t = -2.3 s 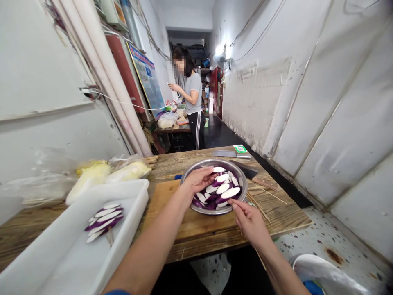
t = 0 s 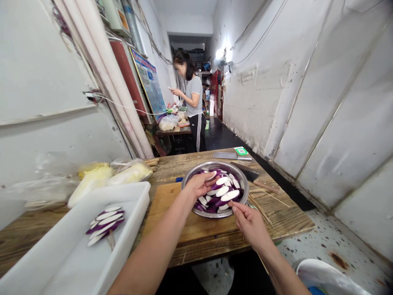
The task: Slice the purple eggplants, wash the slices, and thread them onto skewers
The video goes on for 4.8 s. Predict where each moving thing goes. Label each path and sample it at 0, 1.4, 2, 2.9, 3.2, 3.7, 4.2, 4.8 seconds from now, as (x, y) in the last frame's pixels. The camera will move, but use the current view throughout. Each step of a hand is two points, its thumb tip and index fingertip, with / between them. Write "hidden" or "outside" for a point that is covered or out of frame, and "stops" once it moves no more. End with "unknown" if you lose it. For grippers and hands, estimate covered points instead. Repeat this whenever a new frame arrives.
bamboo skewer with eggplant slices: (226, 193) (226, 195) (226, 195) (233, 187) (230, 185) (222, 193) (225, 195) (224, 189)
oval eggplant slice: (212, 175) (212, 175) (212, 175) (223, 168) (220, 162) (215, 169) (217, 171) (213, 167)
left hand: (214, 174)/(215, 173) (215, 175)/(216, 174) (217, 176)/(215, 175) (222, 170)/(227, 175) (230, 178)/(231, 178) (217, 165)/(218, 167) (222, 169)/(221, 169) (223, 171)/(226, 170)
right hand: (232, 206)/(225, 204) (232, 208)/(226, 205) (232, 208)/(225, 207) (236, 202)/(229, 203) (231, 201)/(224, 204) (227, 213)/(219, 209) (228, 213)/(220, 212) (230, 207)/(222, 204)

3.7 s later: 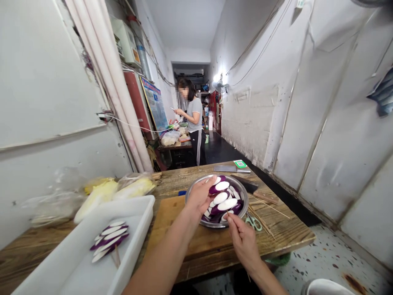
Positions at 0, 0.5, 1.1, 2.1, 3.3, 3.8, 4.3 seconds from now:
bamboo skewer with eggplant slices: (223, 202) (226, 204) (226, 199) (225, 200) (215, 193) (116, 206) hidden
oval eggplant slice: (217, 180) (219, 182) (215, 179) (216, 180) (209, 176) (112, 190) hidden
right hand: (229, 220)/(221, 218) (230, 220)/(222, 220) (231, 214)/(224, 213) (231, 215)/(225, 213) (220, 225)/(218, 214) unknown

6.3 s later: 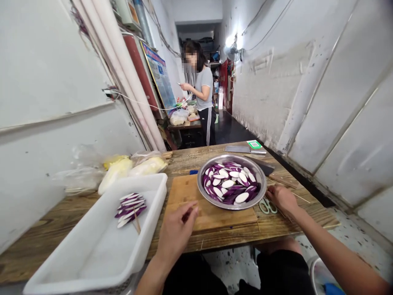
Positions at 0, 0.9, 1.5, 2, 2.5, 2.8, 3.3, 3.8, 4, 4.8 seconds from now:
thin bamboo skewer: hidden (280, 179) (258, 207) (257, 212) (266, 225) (264, 219) (260, 222) (261, 224) stops
oval eggplant slice: hidden (219, 180) (229, 168) (233, 168) (234, 171) (230, 165) (229, 165) (229, 165) (229, 165) (231, 167)
left hand: (197, 209)/(198, 202) (219, 182)/(223, 182) (230, 165)/(232, 167) (230, 167)/(233, 168) (238, 171)/(239, 170) (229, 165)/(229, 166) stops

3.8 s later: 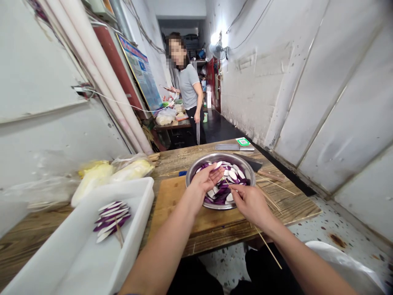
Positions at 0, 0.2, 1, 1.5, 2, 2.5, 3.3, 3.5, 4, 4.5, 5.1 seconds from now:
thin bamboo skewer: (251, 221) (251, 221) (251, 223) (248, 222) (245, 217) (236, 190) (247, 184) (247, 183) (245, 183) (241, 206) (240, 205)
oval eggplant slice: (218, 165) (218, 165) (221, 166) (222, 166) (223, 168) (223, 167) (239, 165) (238, 165) (237, 167) (231, 189) (229, 189)
oval eggplant slice: hidden hidden hidden hidden hidden hidden (217, 178) (216, 174) (213, 167) stops
left hand: (216, 165)/(218, 165) (216, 165)/(217, 165) (218, 166)/(219, 166) (219, 167)/(221, 167) (220, 168)/(221, 167) (221, 167)/(222, 167) (220, 180)/(220, 178) (218, 187)/(219, 181) (214, 161)/(213, 163) (211, 163)/(215, 163) (210, 163)/(215, 163)
right hand: (234, 191)/(228, 189) (234, 190)/(227, 189) (234, 190)/(227, 189) (232, 189)/(227, 192) (231, 187)/(229, 195) (227, 177)/(224, 185) (241, 174)/(236, 176) (241, 174)/(236, 177) (239, 175)/(236, 178) (237, 200)/(232, 206) (235, 199)/(228, 203)

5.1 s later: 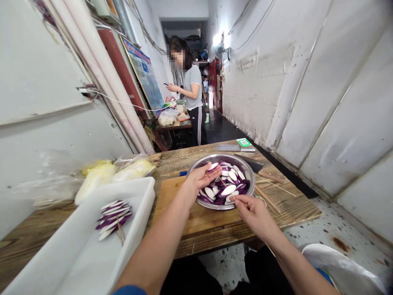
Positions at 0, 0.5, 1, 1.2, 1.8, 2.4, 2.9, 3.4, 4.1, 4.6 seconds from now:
thin bamboo skewer: (239, 206) (239, 206) (241, 207) (241, 207) (239, 205) (237, 204) (236, 202) (238, 198) (256, 185) (254, 188)
oval eggplant slice: (228, 190) (229, 190) (229, 190) (229, 189) (227, 187) (226, 186) (226, 184) (230, 179) (251, 172) (249, 174)
oval eggplant slice: (213, 166) (213, 167) (214, 168) (215, 168) (214, 168) (215, 168) (218, 169) (227, 173) (248, 165) (247, 166)
left hand: (210, 164)/(215, 163) (212, 164)/(215, 164) (214, 165)/(216, 166) (214, 165)/(216, 165) (214, 166)/(216, 166) (215, 166)/(217, 167) (220, 168)/(222, 167) (229, 168)/(231, 168) (233, 180)/(233, 174) (241, 167)/(242, 165)
right hand: (234, 200)/(227, 203) (234, 200)/(230, 208) (234, 200)/(230, 208) (235, 199)/(231, 207) (233, 197)/(229, 205) (233, 196)/(227, 202) (232, 194)/(225, 195) (234, 189)/(228, 190) (254, 184)/(248, 182) (253, 186)/(247, 183)

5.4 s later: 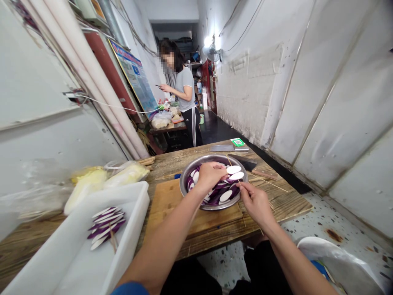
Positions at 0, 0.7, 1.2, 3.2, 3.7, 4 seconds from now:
thin bamboo skewer: (241, 189) (242, 189) (240, 187) hidden (247, 175) (235, 175)
oval eggplant slice: (236, 176) (236, 176) (234, 176) hidden (246, 156) (232, 154)
oval eggplant slice: (233, 170) (232, 169) (229, 169) hidden (246, 149) (231, 148)
small eggplant slice: hidden hidden hidden hidden (217, 161) (210, 171)
left hand: (227, 173)/(227, 169) (227, 169)/(227, 170) (225, 171)/(224, 171) (216, 178)/(222, 171) (218, 163)/(218, 160) (211, 170)/(211, 160)

